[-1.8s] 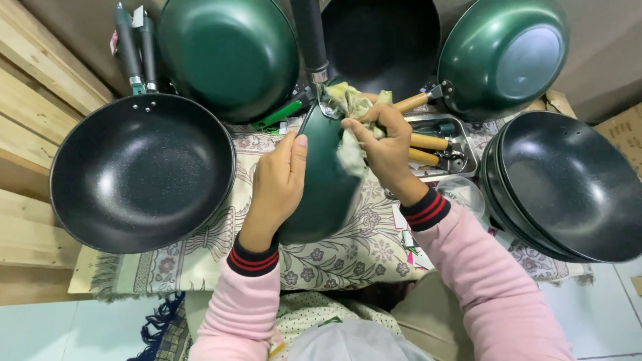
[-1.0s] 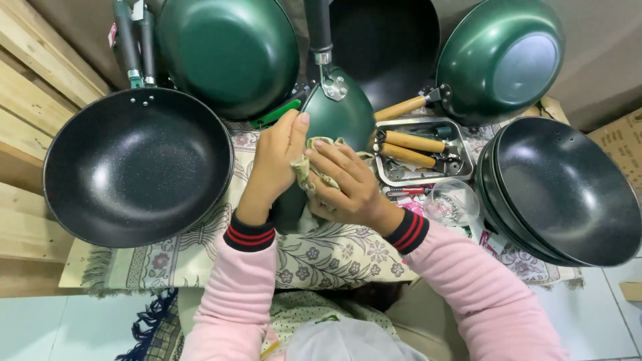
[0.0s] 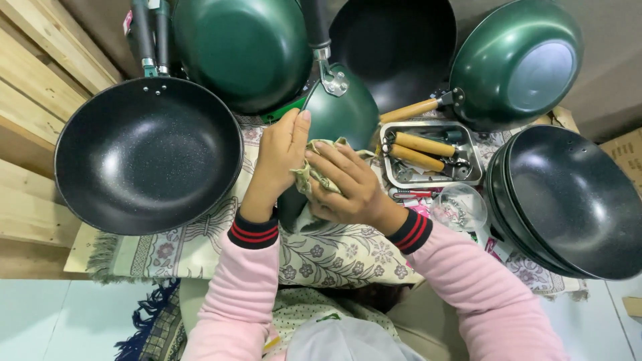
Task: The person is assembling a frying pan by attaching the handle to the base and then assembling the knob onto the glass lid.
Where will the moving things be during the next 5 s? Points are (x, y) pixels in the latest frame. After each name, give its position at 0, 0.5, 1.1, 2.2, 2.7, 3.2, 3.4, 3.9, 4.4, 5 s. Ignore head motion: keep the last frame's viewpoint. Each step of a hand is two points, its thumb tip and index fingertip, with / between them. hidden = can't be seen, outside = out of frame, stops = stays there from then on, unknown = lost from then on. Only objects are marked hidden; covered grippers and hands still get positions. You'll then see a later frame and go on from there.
green wok with black handle: (331, 135) (333, 154) (338, 159) (320, 151) (326, 153) (313, 146) (311, 147) (325, 162) (336, 169) (350, 184)
green patterned rag: (321, 178) (383, 153) (393, 100) (322, 151) (322, 181) (321, 205) (334, 214) (367, 169) (337, 184) (402, 145)
left hand: (306, 113)/(300, 141) (310, 119)/(307, 152) (317, 128)/(317, 161) (290, 121)/(301, 136) (297, 124)/(308, 145) (283, 121)/(292, 148) (279, 119)/(288, 144) (295, 138)/(307, 164) (314, 164)/(321, 191) (319, 194)/(318, 214)
right hand: (305, 191)/(304, 181) (383, 126)/(378, 126) (393, 97)/(385, 92) (339, 147)/(326, 127) (364, 147)/(359, 147) (311, 231)/(303, 207) (330, 235)/(327, 218) (367, 157)/(357, 159) (336, 201)/(325, 175) (396, 126)/(384, 130)

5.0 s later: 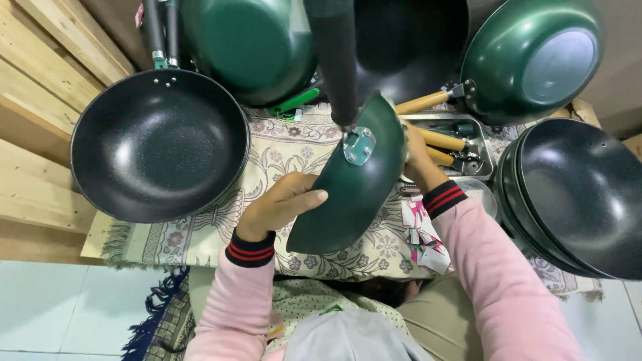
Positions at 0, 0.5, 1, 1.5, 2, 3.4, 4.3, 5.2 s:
green wok with black handle: (349, 180) (340, 198) (345, 168) (322, 144) (330, 152) (336, 129) (196, 124) (161, 152)
green patterned rag: (404, 140) (375, 133) (383, 158) (320, 215) (376, 167) (375, 192) stops
left hand: (318, 191)/(317, 211) (313, 196)/(309, 218) (319, 172)/(330, 195) (295, 142)/(308, 166) (304, 140)/(316, 160) (292, 144)/(246, 116) (165, 200)/(98, 190) (115, 207)/(56, 187)
right hand: (398, 121)/(386, 126) (365, 138)/(354, 118) (384, 139)/(373, 144) (323, 238)/(298, 229) (379, 165)/(379, 149) (387, 170)/(386, 157) (284, 158)/(291, 123) (252, 210)/(244, 167)

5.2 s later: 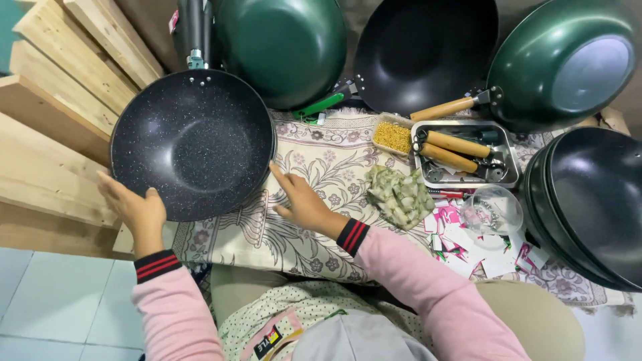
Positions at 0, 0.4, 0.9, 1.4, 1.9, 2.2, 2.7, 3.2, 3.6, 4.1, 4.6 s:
green wok without handle: (610, 206) (610, 206) (610, 206) (621, 211) (638, 205) outside (554, 131) (367, 186) (357, 186) stops
loose wooden handle: (448, 157) (448, 157) (448, 157) (448, 157) (448, 157) (448, 157) (448, 157) (448, 157) (448, 157) (458, 161) (455, 176)
left hand: (148, 195)/(96, 173) (241, 162)/(245, 150) (469, 166)/(477, 163) (578, 202)/(544, 210) (557, 198)/(540, 200) (557, 193)/(543, 191) (422, 130)/(427, 124) (295, 151)/(290, 154) (352, 152)/(351, 136) (446, 165)/(448, 159) (436, 178)/(442, 168)
right hand: (277, 207)/(272, 164) (386, 200)/(376, 189) (627, 159)/(634, 151) outside outside outside (635, 168)/outside (436, 193)/(444, 201) (438, 176)/(443, 193) (472, 162)/(472, 160) (477, 167)/(470, 147)

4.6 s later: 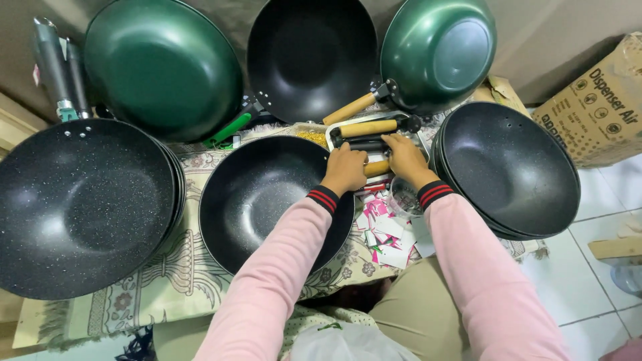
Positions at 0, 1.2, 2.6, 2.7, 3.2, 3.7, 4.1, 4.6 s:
green wok without handle: (276, 207) (276, 207) (276, 207) (276, 207) (276, 207) (274, 206) (272, 207) (289, 201)
metal handle bracket: hidden hidden (340, 162) (334, 163) (333, 166) (351, 151) (360, 138) (373, 127)
loose wooden handle: (375, 168) (366, 151) (350, 189) stops
left hand: (359, 175)/(363, 163) (354, 146)/(347, 132) (336, 155)/(346, 164) (326, 157)/(341, 165) (324, 170)/(320, 149) (370, 215)/(337, 193) (343, 219)/(338, 196) (293, 205)/(298, 198)
right hand: (394, 155)/(383, 138) (380, 164)/(379, 145) (344, 160)/(334, 148) (338, 171)/(325, 154) (336, 172)/(334, 164) (353, 155)/(357, 152) (357, 143)/(361, 143) (351, 120)/(355, 126)

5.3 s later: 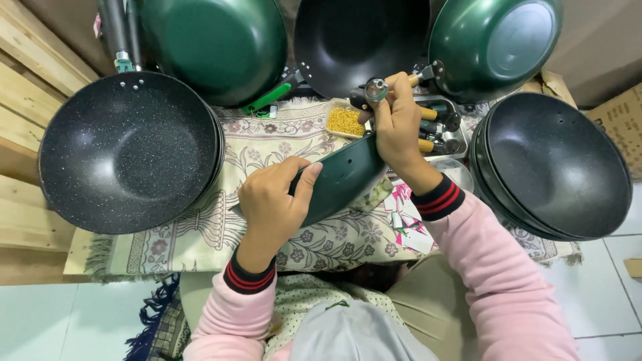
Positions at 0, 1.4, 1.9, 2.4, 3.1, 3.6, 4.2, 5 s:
green wok without handle: (326, 180) (315, 189) (317, 191) (311, 190) (311, 190) (308, 191) (311, 188) (312, 187)
metal handle bracket: (375, 95) (333, 155) (333, 157) (333, 159) (331, 162) (330, 163) (325, 157) (322, 165)
left hand: (316, 160)/(310, 172) (308, 156)/(306, 175) (306, 156)/(307, 174) (316, 169)/(306, 175) (317, 179)/(306, 177) (321, 180)/(305, 177) (317, 175)/(299, 174) (319, 182)/(301, 179)
right hand: (371, 86)/(371, 92) (325, 159)/(331, 151) (328, 153)/(333, 151) (326, 154)/(332, 153) (326, 159)/(332, 155) (325, 159)/(329, 154) (326, 168)/(327, 141) (332, 174)/(326, 144)

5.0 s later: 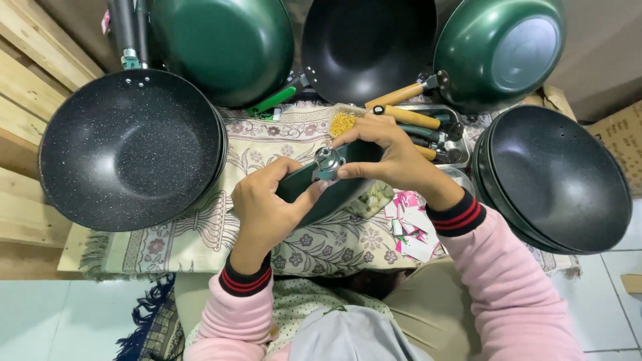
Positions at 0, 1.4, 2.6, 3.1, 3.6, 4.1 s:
green wok without handle: (316, 187) (314, 187) (310, 184) (312, 185) (314, 185) (306, 142)
metal handle bracket: (327, 164) (326, 163) (323, 170) (324, 171) (322, 170) (285, 134)
left hand: (323, 181)/(305, 177) (304, 169)/(302, 175) (318, 183)/(307, 178) (321, 183)/(309, 176) (324, 179)/(309, 175) (290, 151)/(280, 148)
right hand: (336, 174)/(331, 144) (331, 176)/(329, 147) (329, 180)/(324, 154) (329, 179)/(325, 154) (329, 178)/(324, 148) (391, 158)/(391, 149)

